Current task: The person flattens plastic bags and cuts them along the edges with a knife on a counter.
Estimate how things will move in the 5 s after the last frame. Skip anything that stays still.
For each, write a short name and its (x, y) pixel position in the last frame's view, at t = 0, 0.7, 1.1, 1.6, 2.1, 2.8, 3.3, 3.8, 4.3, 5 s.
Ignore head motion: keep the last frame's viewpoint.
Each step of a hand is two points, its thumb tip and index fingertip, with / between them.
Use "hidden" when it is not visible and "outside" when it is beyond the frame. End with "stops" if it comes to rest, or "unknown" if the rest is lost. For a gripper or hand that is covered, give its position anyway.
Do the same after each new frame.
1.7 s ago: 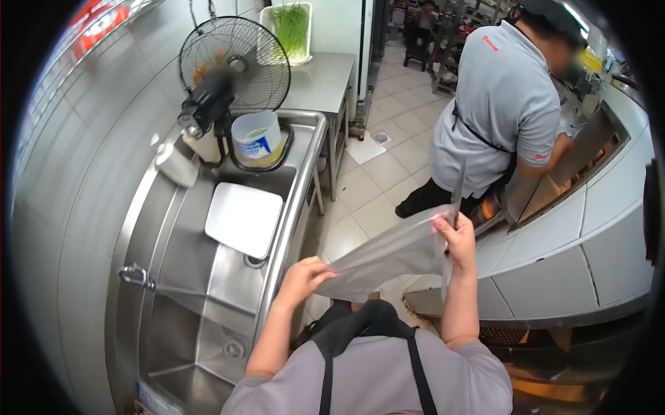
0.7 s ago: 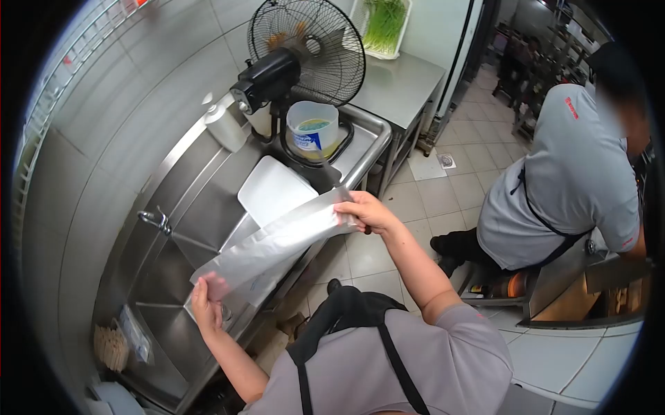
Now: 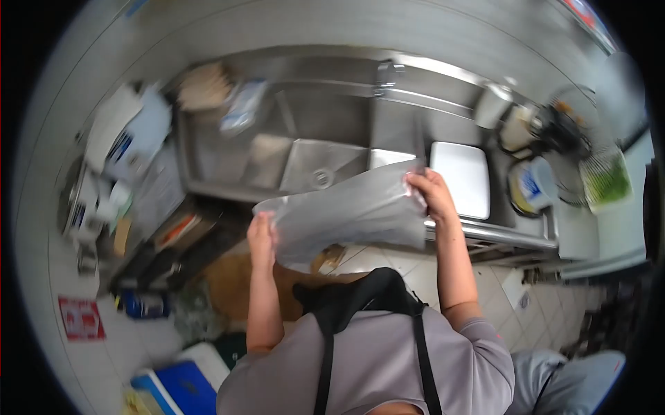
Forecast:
black-handled kitchen knife: (422, 156) (226, 159) (190, 161) (192, 165) (194, 182) (188, 184) (189, 175) (174, 196) (181, 195) (160, 179)
clear plastic bag: (343, 215) (184, 205) (154, 187) (148, 190) (150, 192) (150, 195) (161, 204) (137, 209) stops
left hand: (261, 213)/(272, 214) (152, 185)/(149, 184) (141, 155)/(132, 152) (184, 190)/(177, 184) (176, 184)/(177, 184) (185, 184)/(177, 179) (139, 218)/(132, 221) (150, 192)/(142, 186) (166, 185)/(156, 187) (169, 191)/(155, 185)
right hand: (408, 176)/(406, 178) (223, 178)/(227, 176) (184, 175)/(186, 176) (186, 168)/(196, 171) (199, 188)/(203, 180) (191, 185)/(196, 181) (193, 175)/(194, 168) (177, 198)/(173, 186) (184, 195)/(185, 187) (167, 184)/(159, 178)

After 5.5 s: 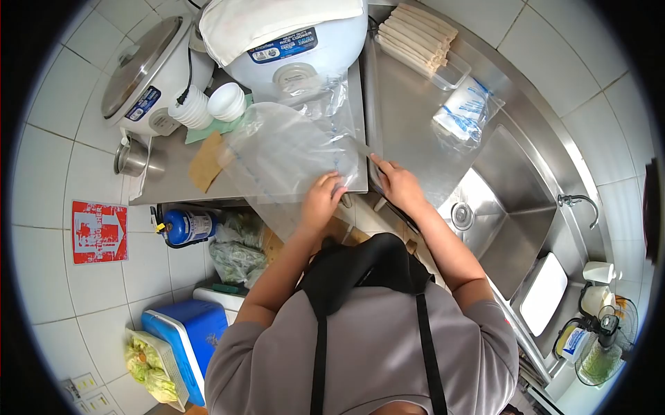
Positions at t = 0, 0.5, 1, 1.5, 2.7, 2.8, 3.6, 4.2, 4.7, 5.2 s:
black-handled kitchen knife: (366, 151) (386, 173) (399, 185) (380, 192) (372, 168) (372, 168) (373, 165) (392, 172) (377, 185) (377, 186)
clear plastic bag: (287, 168) (288, 168) (287, 170) (294, 168) (299, 172) (299, 172) (299, 167) (301, 170) stops
left hand: (346, 191)/(340, 178) (344, 179)/(340, 175) (341, 181)/(337, 179) (330, 180)/(331, 178) (342, 189)/(345, 190) (343, 187)/(346, 186) (337, 179)/(342, 179) (333, 178)/(336, 178) (359, 191)/(357, 191) (355, 192)/(353, 188)
right hand: (383, 175)/(375, 155) (398, 188)/(388, 166) (411, 200)/(401, 178) (397, 209)/(383, 191) (355, 181)/(368, 170) (355, 183)/(367, 170) (354, 181)/(367, 164) (381, 188)/(393, 171) (385, 192)/(387, 179) (385, 196)/(386, 180)

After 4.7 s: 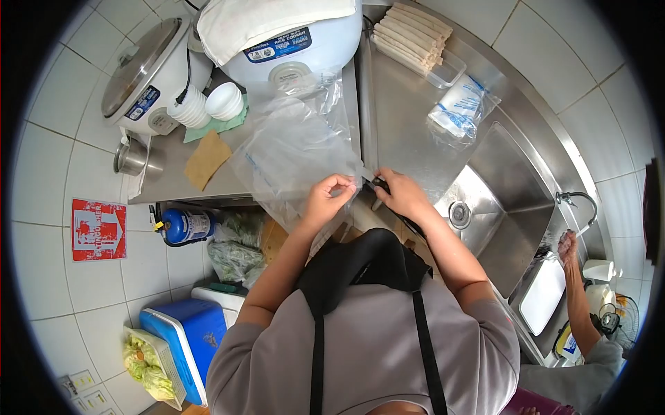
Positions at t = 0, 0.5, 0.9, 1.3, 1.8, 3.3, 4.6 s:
black-handled kitchen knife: (371, 181) (371, 182) (365, 168) (372, 171) (349, 143) (345, 131) (308, 87)
left hand: (353, 187)/(351, 187) (348, 187)/(346, 184) (351, 154)/(325, 137) (354, 152)/(325, 135) (352, 152)/(326, 136) (339, 147)/(314, 129) (332, 130)/(307, 114)
right hand: (379, 188)/(380, 175) (378, 191)/(380, 176) (375, 178)/(373, 167) (380, 179)/(378, 168) (355, 148)/(354, 139) (353, 139)/(350, 129) (319, 102)/(312, 87)

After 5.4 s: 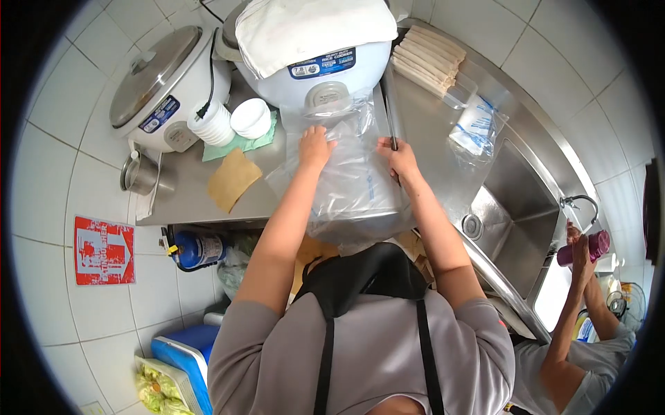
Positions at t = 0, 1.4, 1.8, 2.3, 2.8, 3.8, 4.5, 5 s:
black-handled kitchen knife: (393, 137) (462, 96) (407, 172) (392, 162) (246, 170) (406, 199) stops
clear plastic bag: (344, 187) (433, 116) (439, 116) stops
clear plastic bag: (343, 122) (340, 150) (335, 158) stops
left hand: (331, 138)/(327, 133) (359, 198)/(358, 196) (359, 197)/(359, 196) (247, 178)/(237, 173) (237, 200)/(232, 191) (381, 218)/(381, 201) (380, 213)/(378, 201) (376, 207)/(377, 200)
right hand: (378, 148)/(381, 142) (457, 87)/(460, 89) (389, 178)/(392, 178) (375, 171)/(389, 167) (249, 176)/(251, 172) (388, 203)/(394, 215) stops

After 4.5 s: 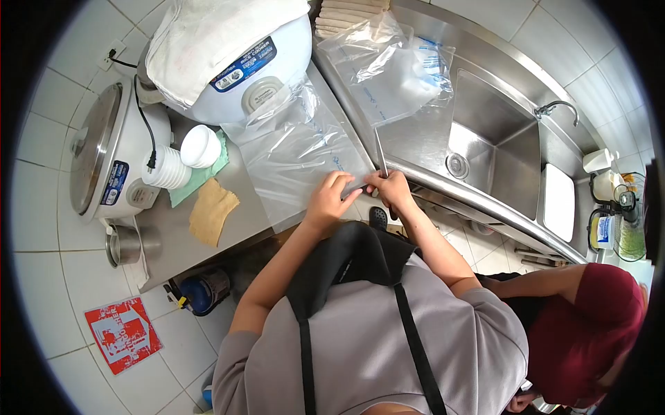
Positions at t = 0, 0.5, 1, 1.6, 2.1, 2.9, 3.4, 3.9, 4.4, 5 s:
black-handled kitchen knife: (383, 167) (380, 167) (379, 206) (379, 192) (379, 190) (355, 141) (344, 114) (369, 166) (365, 109) (375, 85)
right hand: (366, 176)/(369, 185) (364, 172)/(371, 182) (382, 220)/(389, 203) (377, 203)/(386, 191) (377, 202)/(387, 194) (360, 152)/(368, 140) (354, 126)/(341, 107) (377, 181)/(370, 159) (353, 116)/(361, 101) (360, 93)/(365, 92)

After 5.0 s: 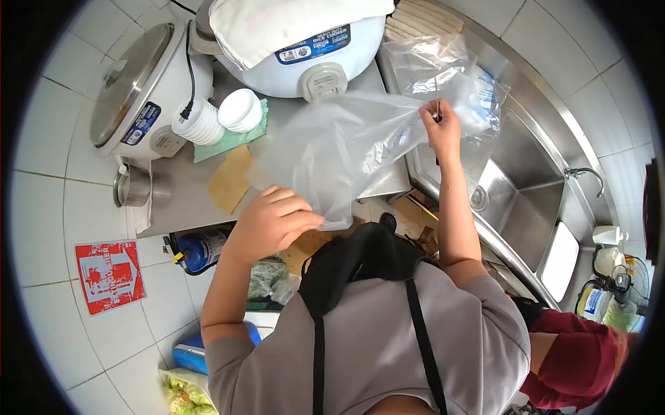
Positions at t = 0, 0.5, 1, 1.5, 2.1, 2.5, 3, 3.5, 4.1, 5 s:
black-handled kitchen knife: (436, 106) (430, 117) (359, 212) (364, 205) (372, 194) (389, 189) (403, 159) (421, 161) (439, 153) (428, 162)
clear plastic bag: (338, 150) (335, 149) (339, 148) (340, 147) (339, 143) (341, 140) (345, 142) (347, 141) (346, 143) (354, 151)
left hand: (314, 228)/(312, 222) (311, 205)/(311, 200) (305, 184)/(304, 185) (318, 186)/(319, 185) (381, 154)/(381, 135) (383, 157)/(381, 133) (383, 157)/(377, 131) (383, 158)/(375, 131) (420, 150)/(417, 140) (279, 147)/(264, 145)
right hand: (421, 109)/(425, 109) (413, 122)/(430, 111) (358, 222)/(361, 206) (357, 221)/(370, 203) (363, 201)/(377, 187) (383, 197)/(393, 186) (399, 170)/(407, 158) (422, 171)/(425, 158) (437, 163)/(440, 150) (433, 182)/(427, 154)

